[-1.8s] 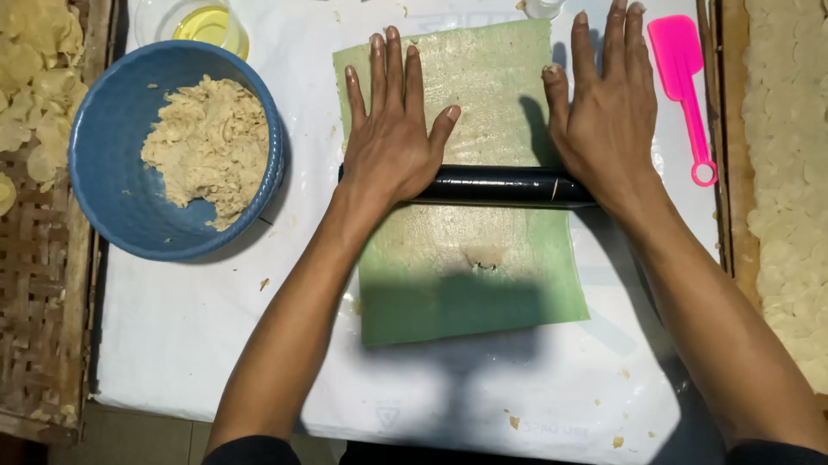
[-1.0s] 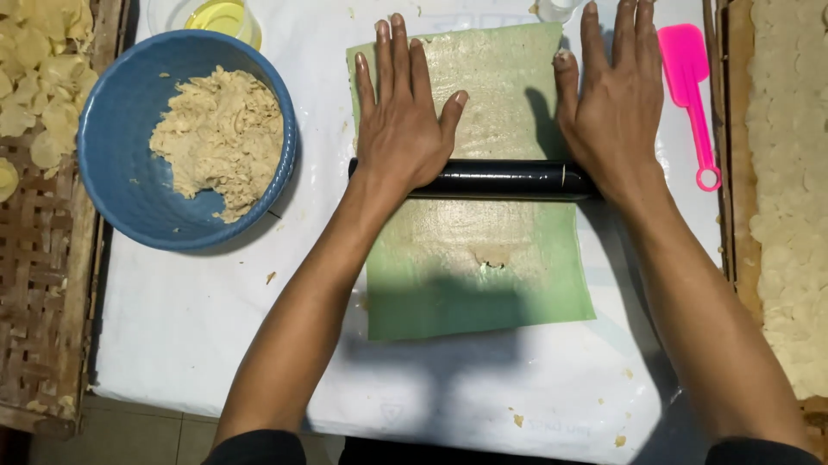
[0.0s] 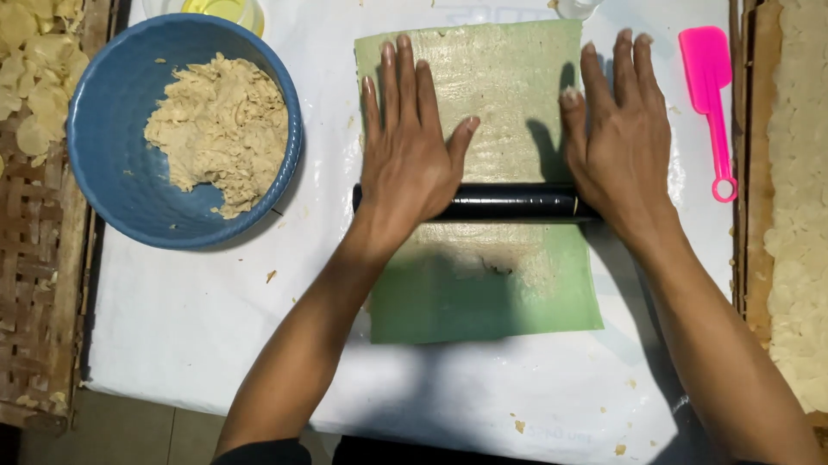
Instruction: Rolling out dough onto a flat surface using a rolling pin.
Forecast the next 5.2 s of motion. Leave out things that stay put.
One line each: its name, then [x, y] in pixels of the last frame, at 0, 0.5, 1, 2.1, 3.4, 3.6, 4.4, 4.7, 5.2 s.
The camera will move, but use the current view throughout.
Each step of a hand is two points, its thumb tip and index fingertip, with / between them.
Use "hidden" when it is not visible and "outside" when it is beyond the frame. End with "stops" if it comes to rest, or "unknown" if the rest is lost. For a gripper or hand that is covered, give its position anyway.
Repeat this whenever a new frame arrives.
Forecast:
black rolling pin: [505, 203] [498, 262] [507, 180] [511, 253] [526, 420] [531, 439] [534, 353] [515, 294] [506, 232]
left hand: [471, 116]/[418, 63] [476, 276]/[448, 217] [493, 108]/[455, 52] [478, 188]/[439, 124] [478, 450]/[457, 419] [487, 450]/[465, 420] [484, 372]/[461, 332] [470, 315]/[441, 256] [468, 187]/[430, 123]
right hand: [567, 92]/[589, 48] [551, 221]/[567, 168] [552, 97]/[571, 54] [568, 163]/[602, 106] [596, 458]/[611, 429] [575, 451]/[574, 411] [571, 342]/[574, 307] [546, 310]/[549, 251] [537, 193]/[548, 137]

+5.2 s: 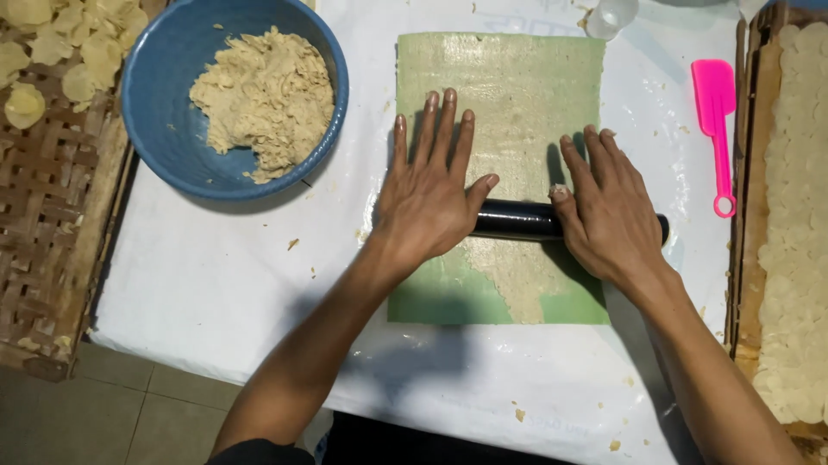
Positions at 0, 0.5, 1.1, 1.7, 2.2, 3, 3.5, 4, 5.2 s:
black rolling pin: [521, 221] [556, 247] [522, 230] [527, 224] [534, 223] [539, 219] [538, 213] [542, 267] [510, 216]
small lump of dough: hidden hidden hidden hidden hidden [314, 58] [489, 112] [648, 218] [571, 244]
left hand: [493, 175]/[463, 113] [491, 185]/[463, 109] [487, 179]/[465, 108] [482, 178]/[465, 123] [485, 166]/[472, 124] [468, 168]/[461, 148] [475, 195]/[473, 184] [532, 288]/[529, 248] [492, 245]/[486, 200]
right hand: [556, 186]/[570, 139] [369, 101]/[351, 71] [323, 124]/[336, 108] [329, 115]/[331, 90] [316, 125]/[303, 90] [320, 85]/[305, 57] [481, 121]/[484, 90] [655, 231]/[669, 205] [630, 255]/[630, 243]

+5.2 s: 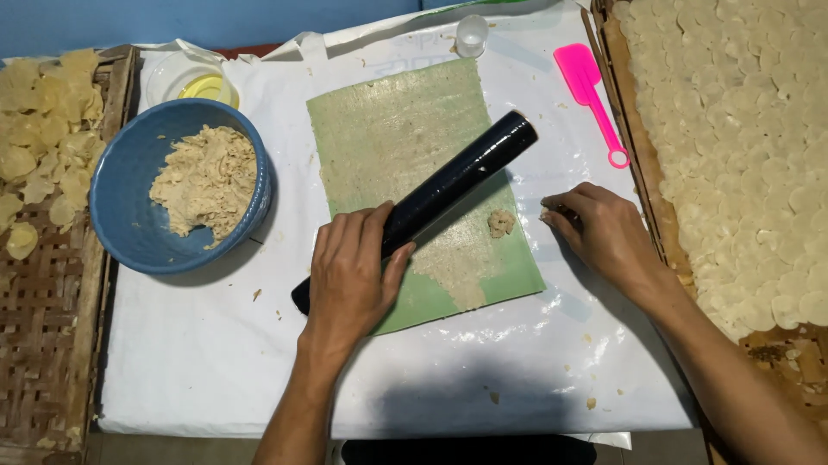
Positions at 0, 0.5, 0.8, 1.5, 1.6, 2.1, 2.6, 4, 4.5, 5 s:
black rolling pin: [417, 213] [422, 225] [436, 219] [453, 211] [453, 197] [458, 222] [442, 180] [478, 231] [489, 286] [479, 259]
left hand: [411, 243]/[390, 206] [414, 252]/[397, 217] [429, 245]/[416, 207] [459, 207]/[435, 170] [450, 170]/[430, 133] [456, 241]/[430, 186] [430, 202]/[420, 164] [463, 255]/[459, 210] [502, 354]/[477, 311] [467, 277]/[457, 240]
right hand: [551, 216]/[550, 206] [520, 219]/[526, 211] [527, 234]/[515, 220] [499, 163]/[501, 122] [490, 132]/[502, 86] [509, 188]/[518, 135] [475, 115]/[489, 74] [525, 186]/[523, 148] [565, 305]/[563, 250] [534, 224]/[527, 196]

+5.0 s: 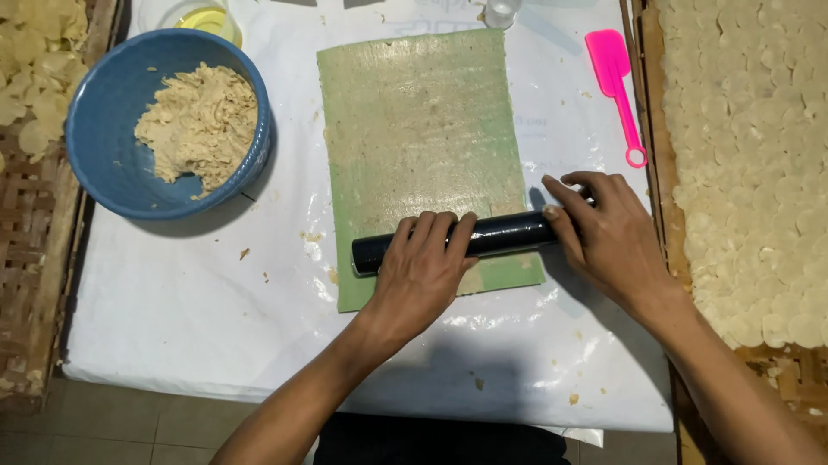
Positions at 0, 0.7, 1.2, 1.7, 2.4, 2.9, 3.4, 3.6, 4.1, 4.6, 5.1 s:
black rolling pin: [489, 236] [488, 163] [495, 244] [493, 273] [483, 157] [496, 245] [498, 217] [499, 219] [503, 259] [516, 335] [518, 349]
left hand: [474, 254]/[470, 214] [474, 97]/[438, 54] [478, 280]/[462, 229] [462, 270]/[464, 259] [484, 166]/[437, 113] [481, 266]/[462, 223] [477, 239]/[474, 199] [503, 195]/[470, 147] [506, 290]/[472, 224] [496, 385]/[489, 345] [482, 371]/[476, 336]
right hand: [550, 208]/[548, 178] [539, 77]/[555, 43] [558, 272]/[569, 214] [595, 246]/[587, 216] [535, 103]/[552, 62] [615, 273]/[601, 220] [563, 140]/[564, 136] [556, 152]/[566, 123] [567, 268]/[585, 214] [610, 378]/[618, 332] [573, 357]/[576, 312]

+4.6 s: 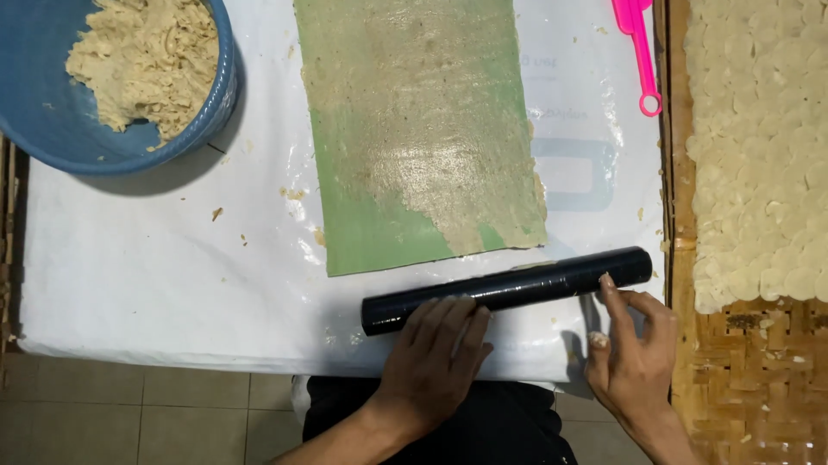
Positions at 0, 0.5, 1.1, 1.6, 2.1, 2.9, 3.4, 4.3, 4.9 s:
black rolling pin: [507, 289] [510, 304] [516, 305] [514, 303] [513, 304] [514, 303] [516, 302] [519, 293] [501, 213]
left hand: [488, 341]/[482, 303] [473, 328]/[469, 294] [477, 327]/[472, 290] [479, 325]/[470, 287] [475, 323]/[471, 285] [480, 330]/[472, 282] [478, 319]/[472, 280] [476, 304]/[477, 269] [489, 203]/[454, 148]
right hand: [598, 326]/[609, 282] [565, 310]/[571, 264] [543, 248]/[533, 220] [547, 247]/[529, 223] [618, 254]/[558, 201] [560, 166]/[531, 133] [543, 204]/[544, 186] [553, 230]/[552, 204] [558, 141]/[568, 100]

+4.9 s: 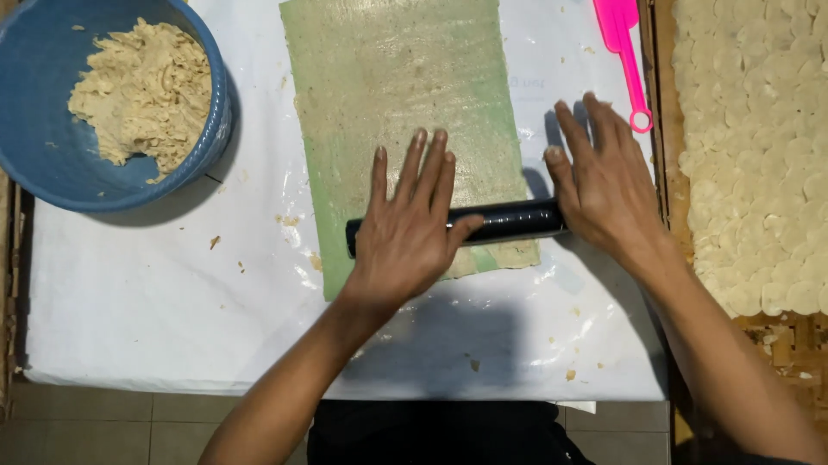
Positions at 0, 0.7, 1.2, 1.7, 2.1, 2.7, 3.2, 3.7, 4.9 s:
black rolling pin: [498, 222] [501, 209] [504, 273] [515, 324] [520, 331] [519, 333] [521, 331] [507, 320] [501, 314]
left hand: [485, 214]/[448, 158] [483, 185]/[439, 126] [488, 335]/[464, 276] [483, 351]/[463, 318] [490, 357]/[468, 320] [491, 357]/[468, 320] [488, 358]/[469, 317] [459, 338]/[458, 311] [460, 341]/[452, 302]
right hand: [553, 150]/[562, 107] [562, 131]/[579, 84] [578, 293]/[597, 229] [593, 302]/[593, 271] [564, 263]/[557, 233] [559, 221]/[551, 207] [503, 239]/[506, 230] [578, 311]/[566, 278] [509, 279]/[481, 234]

